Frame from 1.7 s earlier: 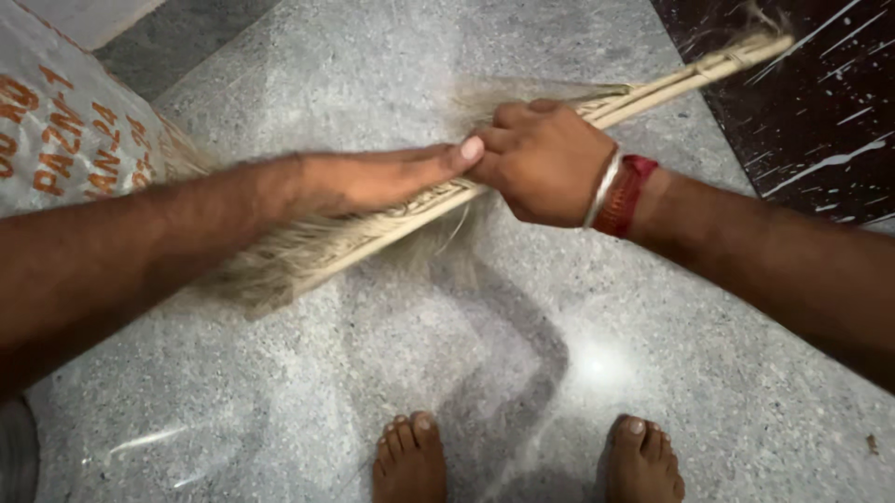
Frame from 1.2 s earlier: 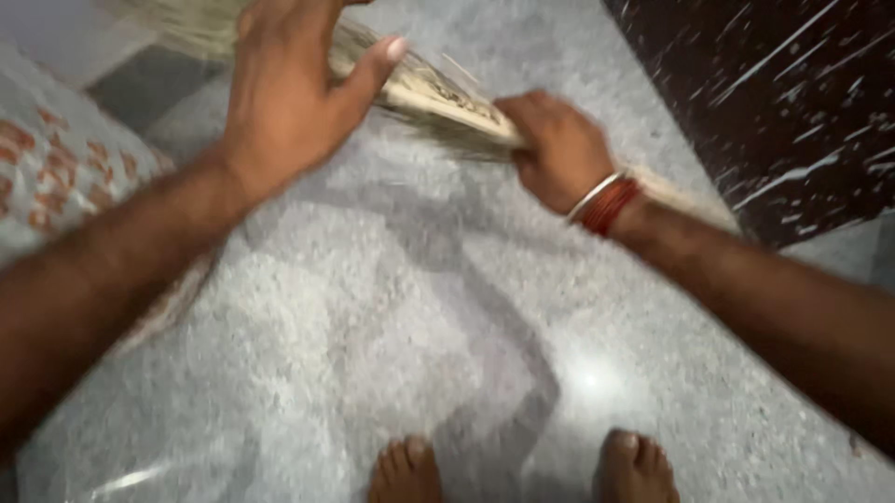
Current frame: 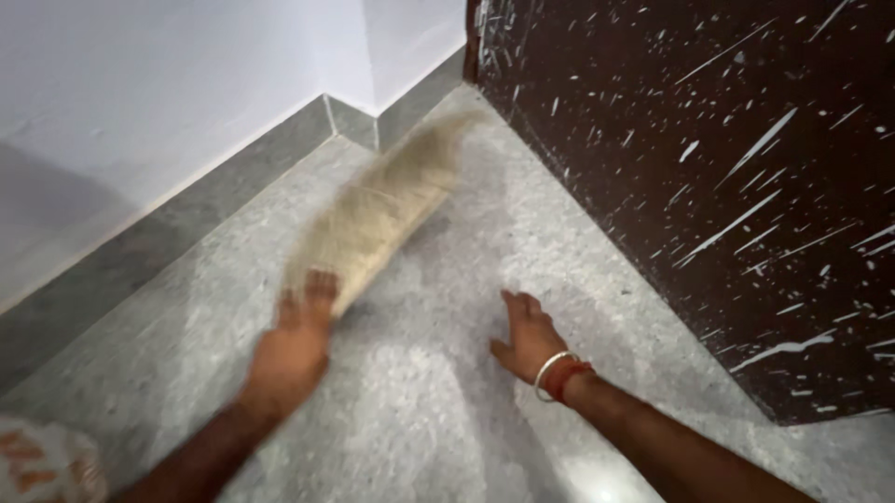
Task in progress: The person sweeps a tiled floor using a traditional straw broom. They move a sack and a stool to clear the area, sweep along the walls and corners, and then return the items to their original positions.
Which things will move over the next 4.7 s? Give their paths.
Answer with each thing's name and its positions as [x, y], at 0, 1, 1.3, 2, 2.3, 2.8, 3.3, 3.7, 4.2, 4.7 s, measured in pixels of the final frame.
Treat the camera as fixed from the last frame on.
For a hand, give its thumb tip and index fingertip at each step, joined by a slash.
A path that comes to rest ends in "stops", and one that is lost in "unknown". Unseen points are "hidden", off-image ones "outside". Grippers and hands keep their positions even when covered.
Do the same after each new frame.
straw broom: [371, 231] [456, 214] [421, 189] [454, 159] [505, 237] [494, 253] [556, 349] [587, 352] [486, 303] outside
left hand: [312, 347]/[327, 283] [394, 302]/[415, 250] [405, 254]/[411, 214] [433, 221]/[448, 189] [452, 307]/[484, 272] [452, 316]/[471, 292] [429, 411]/[482, 378] [476, 427]/[509, 400] [437, 393]/[471, 341] outside
right hand: [491, 350]/[508, 292] [492, 368]/[498, 293] [503, 366]/[486, 281] [505, 360]/[492, 273] [511, 366]/[496, 341] [617, 414]/[583, 359] [581, 456]/[525, 395] [486, 407]/[425, 395] [576, 443]/[520, 416] [564, 492]/[516, 454]

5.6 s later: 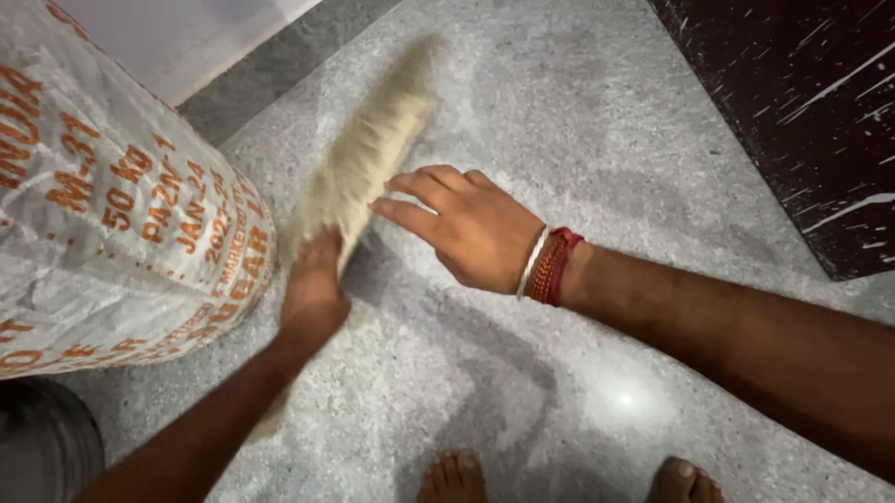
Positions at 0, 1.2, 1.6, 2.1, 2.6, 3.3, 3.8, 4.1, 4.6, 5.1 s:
straw broom: [357, 175] [432, 211] [645, 383] [672, 200] [699, 426] [630, 382] stops
dark brown wooden door: [804, 105] [804, 105] [804, 105] [804, 105] outside outside outside outside outside outside
left hand: [334, 289]/[334, 230] [415, 316]/[439, 263] [570, 430]/[627, 399] [628, 272]/[651, 240] [625, 477]/[674, 449] [770, 305]/[883, 264] [752, 278]/[852, 251] [646, 247]/[727, 209] [441, 133]/[451, 101] [377, 98]/[371, 70]
right hand: [446, 230]/[380, 205] [620, 266]/[560, 230] [739, 318]/[670, 277] [813, 310]/[747, 264] outside outside [746, 281]/[765, 242] [629, 266]/[627, 219] [489, 188]/[463, 101] [443, 157]/[405, 75]

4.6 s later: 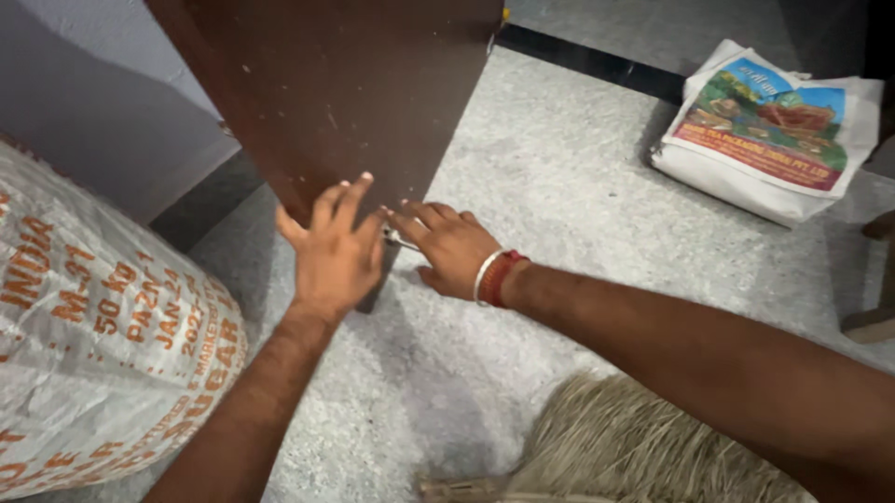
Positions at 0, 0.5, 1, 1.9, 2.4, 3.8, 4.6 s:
dark brown wooden door: [343, 98] [289, 97] [262, 142] [253, 180] [268, 152] [252, 171] [269, 146]
metal door stopper: [397, 238] [397, 238] [326, 226] [309, 223] [302, 216] [288, 210] [295, 206]
left hand: [377, 238]/[381, 215] [328, 220]/[321, 202] [348, 226]/[330, 230] [329, 234]/[316, 242] [318, 224]/[311, 226] [306, 222]/[294, 226] [315, 222]/[303, 222]
right hand: [423, 274]/[389, 213] [386, 255]/[348, 201] [417, 297]/[394, 244] [435, 320]/[395, 271] [440, 324]/[401, 273] [442, 323]/[402, 273] [421, 321]/[364, 267]

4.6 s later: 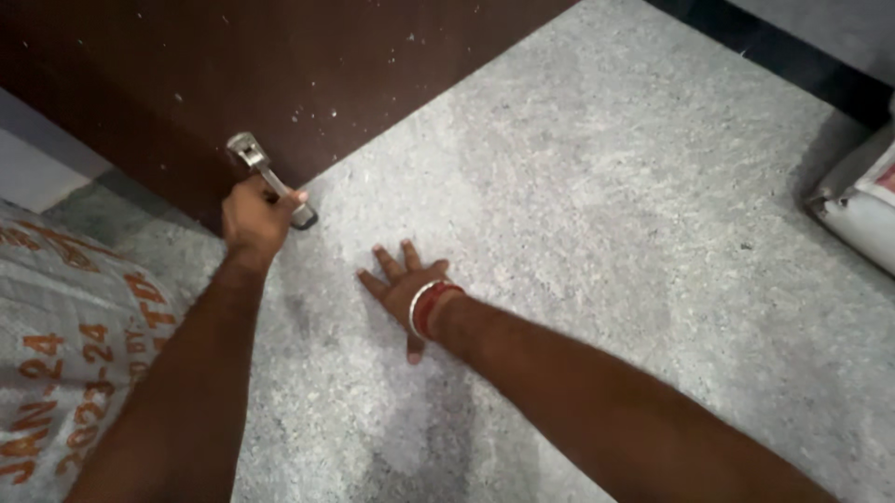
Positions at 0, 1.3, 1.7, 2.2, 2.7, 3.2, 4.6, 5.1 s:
dark brown wooden door: [259, 77] [215, 70] [214, 70] [220, 89] [214, 68] [226, 96] [298, 75] [320, 84]
metal door stopper: [271, 179] [253, 182] [254, 187] [255, 185] [261, 161] [280, 180] [257, 199] [272, 187]
left hand: [303, 197]/[287, 194] [291, 204]/[264, 214] [286, 208]/[264, 221] [288, 207]/[266, 220] [309, 207]/[280, 204] [307, 216]/[268, 200] [299, 227]/[276, 231] [318, 229]/[286, 222]
right hand: [418, 362]/[357, 272] [550, 450]/[505, 346] [581, 484]/[541, 370] [539, 431]/[521, 349] [326, 233]/[329, 197] [311, 226]/[309, 170] [306, 227]/[300, 199] [390, 285]/[370, 220]

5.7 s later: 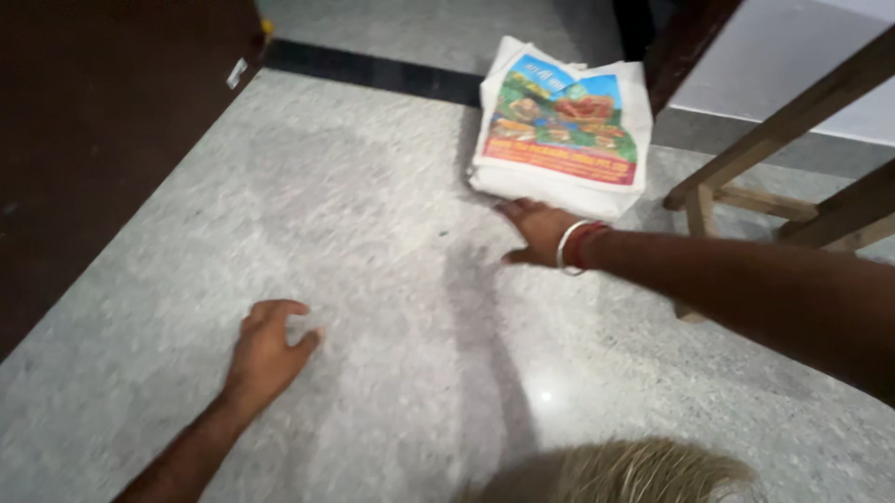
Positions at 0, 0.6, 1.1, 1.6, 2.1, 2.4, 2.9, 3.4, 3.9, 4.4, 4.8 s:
printed tea shopping bag: [562, 129] [519, 124] [517, 146] [498, 250] [494, 267] [509, 271] [494, 273] [473, 265] [319, 308] outside outside
left hand: [314, 333]/[298, 309] [459, 185]/[424, 153] [469, 197]/[447, 189] [423, 215]/[421, 226] [420, 194]/[421, 183] [427, 209]/[426, 214] [438, 243]/[430, 247] [371, 352]/[318, 314] [185, 468]/[122, 440] outside outside
right hand: [505, 258]/[499, 203] [576, 170]/[596, 164] [594, 208]/[613, 201] [601, 199]/[617, 202] [602, 214]/[599, 198] [618, 231]/[608, 226] [575, 246]/[581, 251] [550, 237]/[546, 212] [392, 238]/[386, 212] [56, 320]/[32, 267] [68, 386]/[94, 316]

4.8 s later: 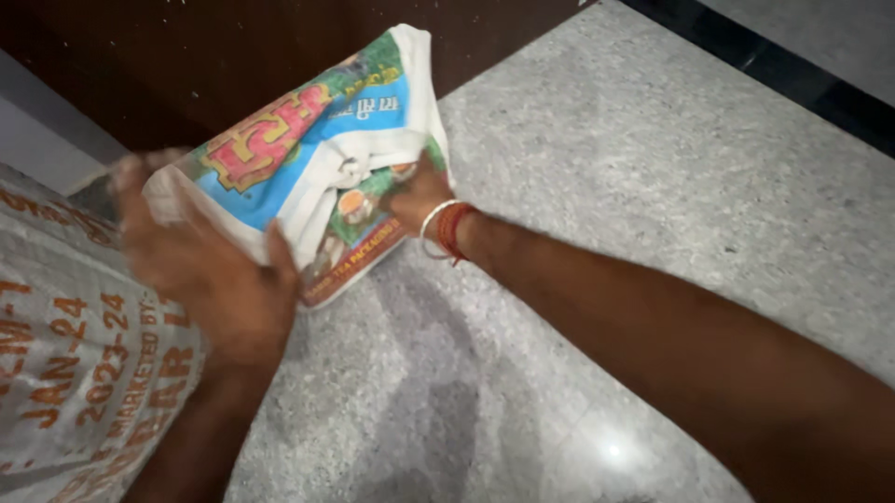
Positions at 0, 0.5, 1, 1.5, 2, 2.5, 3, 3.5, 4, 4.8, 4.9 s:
straw broom: outside outside outside [418, 336] [340, 418] [620, 395] [722, 261] [615, 123] [594, 46] [792, 303] [781, 328]
left hand: [279, 237]/[184, 198] [479, 439]/[473, 373] outside/[545, 498] outside/[309, 453] outside/[242, 476] outside/[564, 449] [669, 365]/[666, 337] [589, 220]/[582, 189] [560, 174]/[546, 152] [681, 332]/[712, 309] [648, 352]/[682, 330]
right hand: [379, 195]/[410, 149] [558, 364]/[557, 303] [620, 437]/[602, 364] [470, 445]/[443, 391] [389, 497]/[350, 449] [683, 443]/[669, 385] outside [836, 397]/[858, 336] [772, 375]/[827, 292] [865, 496]/[892, 443] outside

